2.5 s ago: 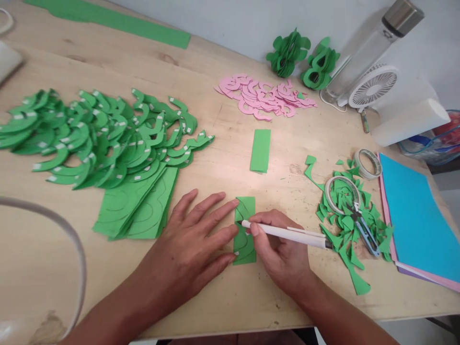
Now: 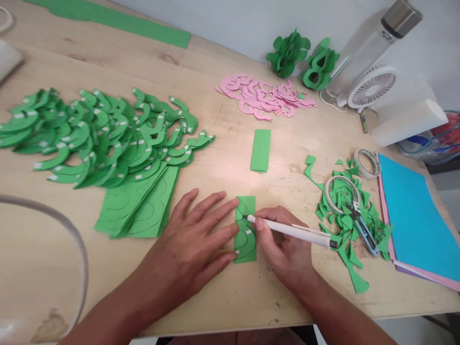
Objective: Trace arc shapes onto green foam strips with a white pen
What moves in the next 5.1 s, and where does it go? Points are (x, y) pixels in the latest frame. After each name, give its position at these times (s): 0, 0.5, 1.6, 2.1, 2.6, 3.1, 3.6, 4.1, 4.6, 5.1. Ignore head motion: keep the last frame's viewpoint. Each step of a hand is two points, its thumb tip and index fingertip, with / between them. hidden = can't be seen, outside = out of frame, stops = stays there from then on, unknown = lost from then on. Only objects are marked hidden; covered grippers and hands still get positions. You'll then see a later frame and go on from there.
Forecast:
white pen: (291, 231) (294, 227) (290, 229) (291, 230) (290, 231) (289, 230) (291, 230) (292, 229) (292, 229) (307, 256)
right hand: (259, 221)/(253, 222) (263, 220)/(257, 222) (260, 222)/(253, 223) (261, 223)/(254, 224) (259, 224)/(253, 227) (258, 224)/(253, 226) (261, 222)/(255, 224) (260, 223)/(255, 225) (259, 222)/(255, 224) (267, 240)/(257, 228)

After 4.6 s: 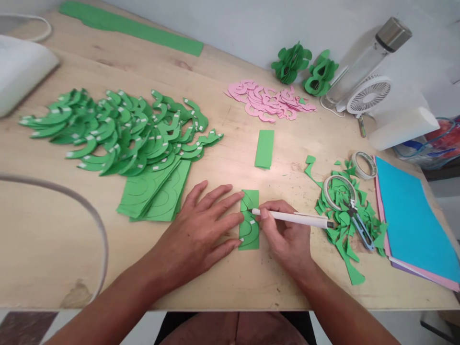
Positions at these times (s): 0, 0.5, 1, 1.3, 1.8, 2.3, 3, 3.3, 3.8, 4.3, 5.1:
white pen: (292, 218) (306, 239) (279, 276) (277, 275) (299, 251) (286, 249) (281, 252) (282, 253) (286, 253) (291, 255) (294, 263)
right hand: (263, 211)/(259, 213) (270, 225)/(261, 214) (260, 247)/(249, 234) (260, 247)/(249, 234) (267, 238)/(258, 229) (255, 234)/(254, 232) (252, 235)/(250, 233) (253, 235)/(250, 234) (257, 236)/(254, 235) (262, 238)/(259, 239) (265, 244)/(262, 246)

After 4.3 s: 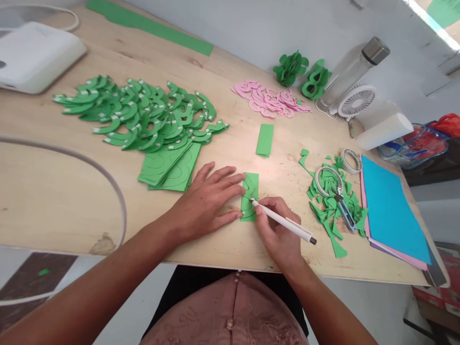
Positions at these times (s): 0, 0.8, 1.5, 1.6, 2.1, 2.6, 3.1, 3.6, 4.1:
white pen: (283, 221) (286, 227) (278, 239) (275, 241) (288, 229) (284, 216) (282, 217) (284, 218) (289, 216)

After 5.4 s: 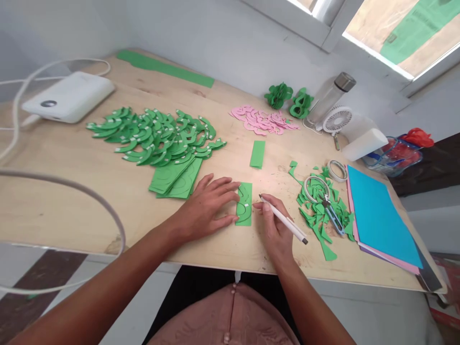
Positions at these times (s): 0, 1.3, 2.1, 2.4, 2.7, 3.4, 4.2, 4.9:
white pen: (283, 219) (268, 223) (271, 228) (271, 228) (271, 229) (298, 233) stops
green rectangular strip with traced arcs: (244, 204) (244, 204) (244, 204) (244, 204) (244, 204) (246, 207) (203, 178) (191, 177)
green double-arc template: (244, 207) (244, 207) (246, 214) (245, 209) (249, 205) (272, 204) stops
left hand: (235, 216)/(237, 206) (238, 210)/(239, 204) (236, 209)/(237, 201) (231, 196)/(236, 195) (231, 199)/(234, 202) (245, 223)/(242, 210) (177, 184)/(184, 179) (174, 197)/(176, 200)
right hand: (266, 205)/(261, 197) (261, 210)/(256, 198) (262, 213)/(257, 200) (263, 214)/(258, 201) (263, 214)/(258, 202) (283, 213)/(282, 203) stops

